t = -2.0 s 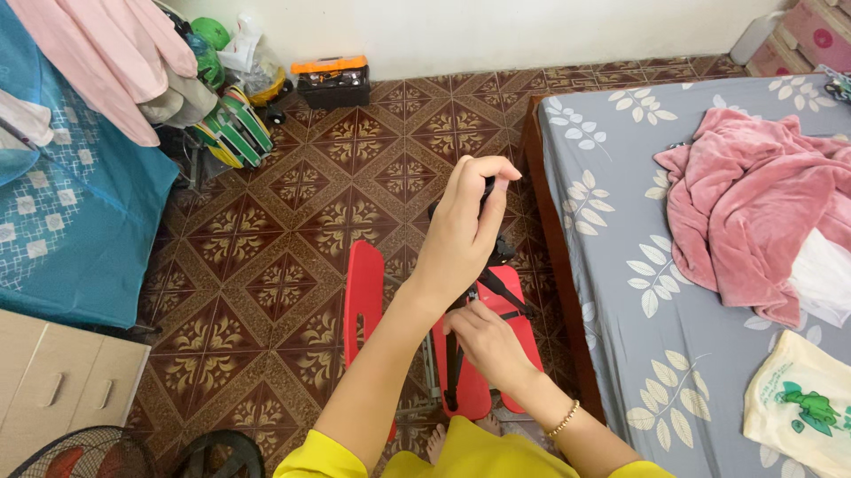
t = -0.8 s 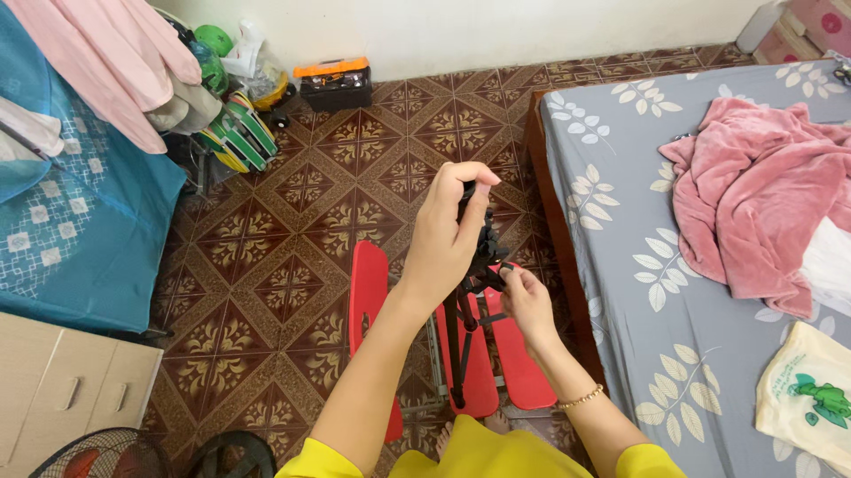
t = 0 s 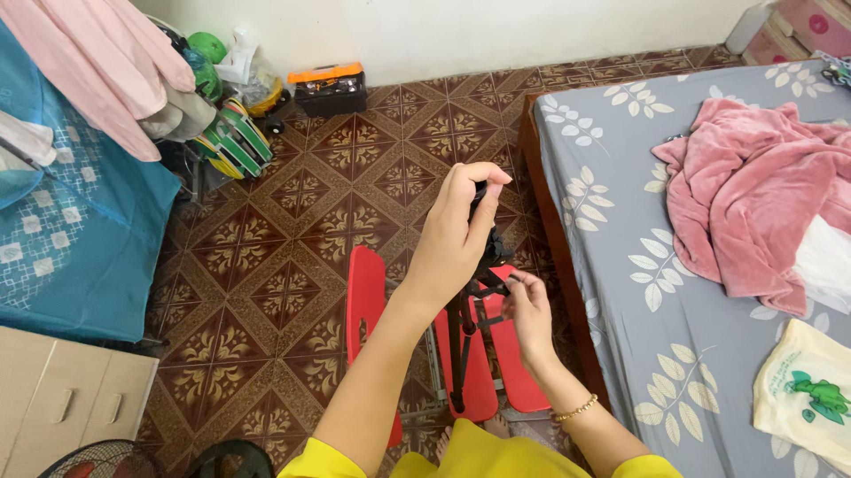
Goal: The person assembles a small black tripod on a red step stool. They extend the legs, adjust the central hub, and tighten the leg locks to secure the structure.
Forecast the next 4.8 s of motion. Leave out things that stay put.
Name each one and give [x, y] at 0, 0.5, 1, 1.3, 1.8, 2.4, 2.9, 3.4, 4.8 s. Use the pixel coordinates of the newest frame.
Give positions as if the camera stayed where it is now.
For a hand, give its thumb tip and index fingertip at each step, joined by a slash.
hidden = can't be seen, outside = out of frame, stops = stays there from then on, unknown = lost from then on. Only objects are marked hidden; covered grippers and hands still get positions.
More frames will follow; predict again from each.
black tripod with phone holder: [473, 276] [485, 273] [490, 278] [494, 274] [472, 274] [462, 276] [466, 271] [480, 274] [462, 285]
left hand: [497, 190]/[497, 178] [509, 195]/[509, 180] [519, 204]/[519, 191] [517, 206]/[515, 192] [470, 223]/[466, 211] [413, 253]/[403, 246] [405, 273]/[396, 268] [414, 302]/[407, 294] [453, 308]/[440, 321]
right hand: [512, 283]/[511, 276] [452, 329]/[453, 314] [500, 306]/[518, 282] [492, 298]/[505, 288] [482, 336]/[475, 323] [489, 341]/[476, 331] [504, 265]/[506, 237] [497, 268]/[509, 230] [481, 310]/[490, 312]

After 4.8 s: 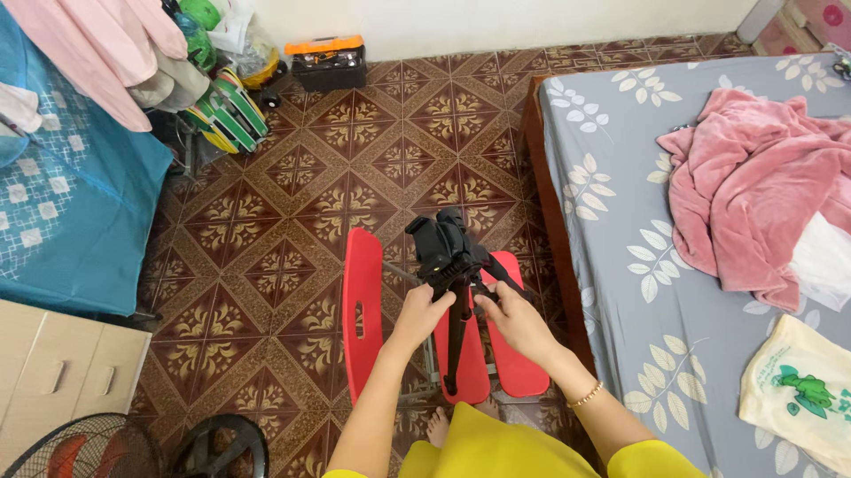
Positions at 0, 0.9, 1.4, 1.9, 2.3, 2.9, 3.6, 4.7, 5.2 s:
black tripod with phone holder: [460, 272] [448, 272] [453, 267] [452, 263] [469, 266] [468, 272] [450, 298] [491, 327] [491, 354]
left hand: [450, 294]/[437, 307] [411, 291]/[398, 290] [407, 277]/[387, 278] [395, 267]/[395, 257] [462, 215]/[443, 213] [453, 250]/[432, 249] [459, 314]/[453, 238] [518, 347]/[487, 275] [505, 417]/[460, 335]
right hand: [478, 298]/[487, 301] [472, 304]/[485, 301] [449, 304]/[472, 324] [442, 308]/[477, 326] [451, 306]/[472, 327] [464, 318]/[484, 259] [434, 320]/[464, 270] [508, 336]/[500, 299] [517, 357]/[507, 330]

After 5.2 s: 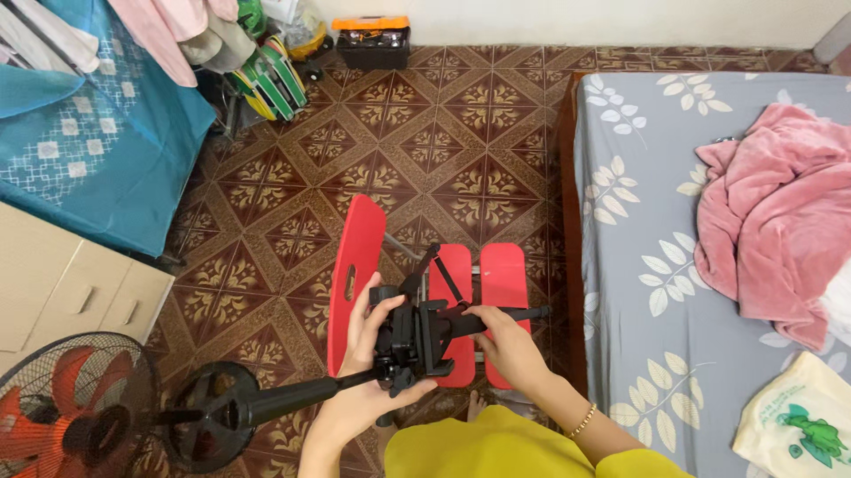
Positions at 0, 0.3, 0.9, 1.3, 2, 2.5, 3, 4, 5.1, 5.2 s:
black tripod with phone holder: [441, 327] [419, 317] [445, 272] [453, 257] [441, 270] [425, 260] [421, 241] [423, 234] stops
left hand: [433, 380]/[402, 295] [385, 357]/[360, 284] [421, 275]/[409, 230] [433, 253]/[426, 213] [340, 217]/[349, 211] [326, 227]/[322, 215] [323, 201]/[320, 195] [339, 197]/[336, 192] [328, 245]/[342, 242] [329, 247]/[344, 243]
right hand: [474, 339]/[469, 312] [457, 337]/[458, 310] [479, 316]/[489, 292] [485, 308]/[496, 287] [487, 303]/[491, 283] [472, 282]/[472, 262] [468, 265]/[465, 248] [415, 271]/[422, 297] [468, 264]/[468, 246] [466, 264]/[464, 244]

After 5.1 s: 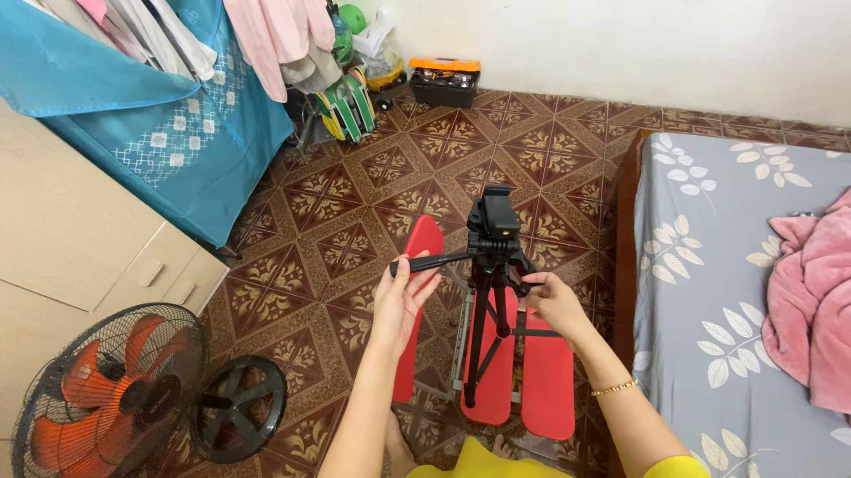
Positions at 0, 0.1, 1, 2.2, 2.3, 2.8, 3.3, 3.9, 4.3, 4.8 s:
black tripod with phone holder: [493, 268] [491, 267] [491, 266] [491, 269] [491, 269] [474, 265] [478, 265] [500, 272] [498, 268] [487, 265]
left hand: [399, 261]/[411, 259] [399, 262]/[412, 261] [407, 271]/[421, 267] [423, 283]/[436, 279] [425, 285]/[436, 280] [424, 289]/[443, 287] [445, 285]/[460, 293] [485, 304]/[477, 286] [478, 288]/[466, 281] [466, 282]/[454, 278]
right hand: [526, 300]/[526, 282] [524, 300]/[524, 280] [477, 305]/[495, 327] [519, 296]/[519, 318] [525, 303]/[524, 323] [467, 305]/[461, 323] [461, 295]/[456, 316] [489, 303]/[479, 323] [504, 303]/[502, 329] [509, 316]/[506, 332]

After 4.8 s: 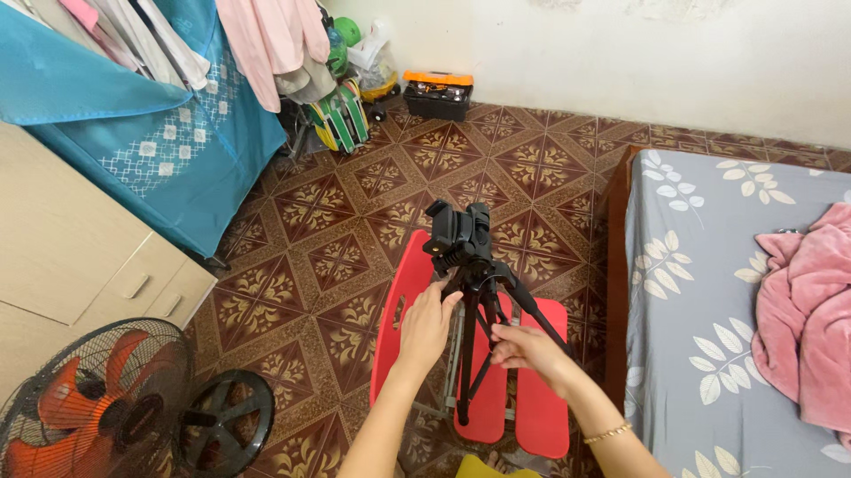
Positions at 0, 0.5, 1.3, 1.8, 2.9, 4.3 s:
black tripod with phone holder: [477, 275] [459, 266] [472, 273] [485, 273] [480, 271] [496, 286]
left hand: [457, 292]/[445, 287] [437, 288]/[426, 285] [405, 282]/[401, 261] [421, 277]/[418, 259] [413, 278]/[409, 257] [429, 280]/[426, 259]
right hand: [500, 326]/[496, 342] [461, 315]/[456, 333] [494, 300]/[491, 322] [484, 309]/[491, 332] [479, 302]/[478, 330] [473, 333]/[472, 351]

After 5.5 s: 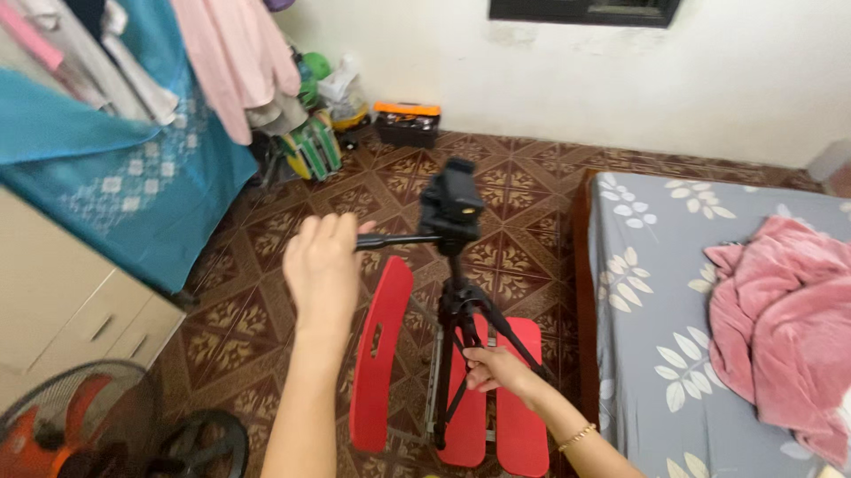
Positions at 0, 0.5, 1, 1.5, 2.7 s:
black tripod with phone holder: [460, 295] [457, 295] [479, 310] [464, 309] [483, 297]
left hand: [368, 224]/[350, 238] [403, 272]/[392, 275] [431, 292]/[422, 283] [395, 237]/[376, 237] [416, 259]/[409, 259]
right hand: [467, 346]/[471, 370] [458, 352]/[470, 375] [539, 335]/[542, 370] [501, 357]/[482, 386] [482, 353]/[490, 372]

